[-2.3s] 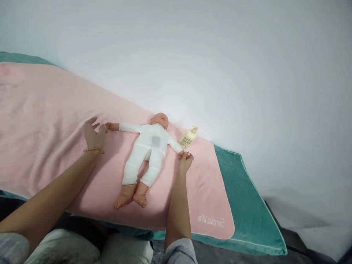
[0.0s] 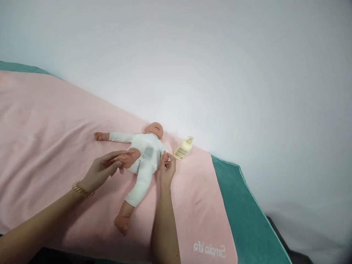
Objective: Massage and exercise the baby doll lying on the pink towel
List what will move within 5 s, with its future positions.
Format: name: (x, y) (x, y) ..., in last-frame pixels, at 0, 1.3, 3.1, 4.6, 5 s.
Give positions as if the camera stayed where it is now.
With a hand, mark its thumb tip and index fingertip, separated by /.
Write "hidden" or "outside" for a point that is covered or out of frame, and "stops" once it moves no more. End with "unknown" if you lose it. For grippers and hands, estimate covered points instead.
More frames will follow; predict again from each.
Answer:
left hand: (123, 160)/(128, 151) (118, 167)/(122, 159) (104, 197)/(111, 188) (96, 222)/(107, 215) (95, 205)/(109, 198)
right hand: (163, 158)/(166, 153) (166, 157)/(170, 152) (169, 157)/(173, 152) unknown

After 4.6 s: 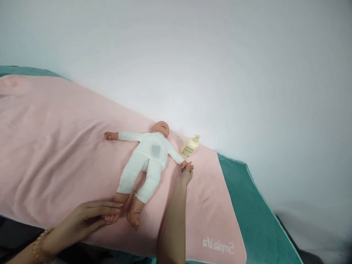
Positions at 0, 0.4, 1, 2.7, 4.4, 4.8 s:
left hand: (111, 217)/(120, 210) (110, 201)/(121, 195) (140, 154)/(141, 146) (128, 172)/(131, 162) (110, 203)/(120, 197) (136, 161)/(137, 152)

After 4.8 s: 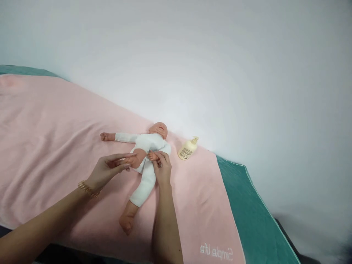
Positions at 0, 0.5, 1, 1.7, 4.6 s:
left hand: (131, 163)/(133, 154) (133, 166)/(134, 156) (100, 216)/(111, 209) (116, 185)/(121, 176) (113, 125)/(115, 124)
right hand: (155, 159)/(154, 152) (162, 158)/(165, 151) (189, 161)/(184, 165) (164, 159)/(167, 152) (140, 221)/(145, 205)

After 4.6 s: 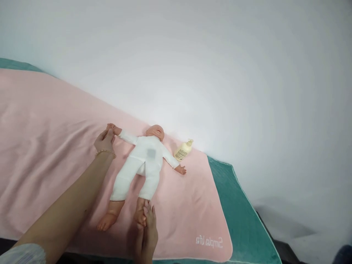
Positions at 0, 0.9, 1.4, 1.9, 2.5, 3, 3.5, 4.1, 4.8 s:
left hand: (112, 128)/(113, 126) (144, 149)/(144, 145) (110, 133)/(110, 130) unknown
right hand: (142, 220)/(146, 204) (160, 178)/(161, 167) (142, 225)/(146, 209) (138, 225)/(143, 212) (156, 177)/(160, 167) (157, 188)/(163, 176) (143, 224)/(147, 211) (157, 193)/(161, 182) (161, 171)/(166, 162)

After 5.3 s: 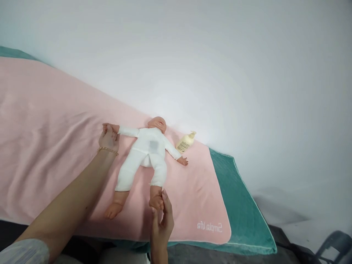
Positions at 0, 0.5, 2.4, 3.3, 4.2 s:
right hand: (157, 206)/(163, 193) (154, 210)/(155, 198) (145, 217)/(148, 205) (163, 159)/(165, 150) (157, 204)/(157, 193)

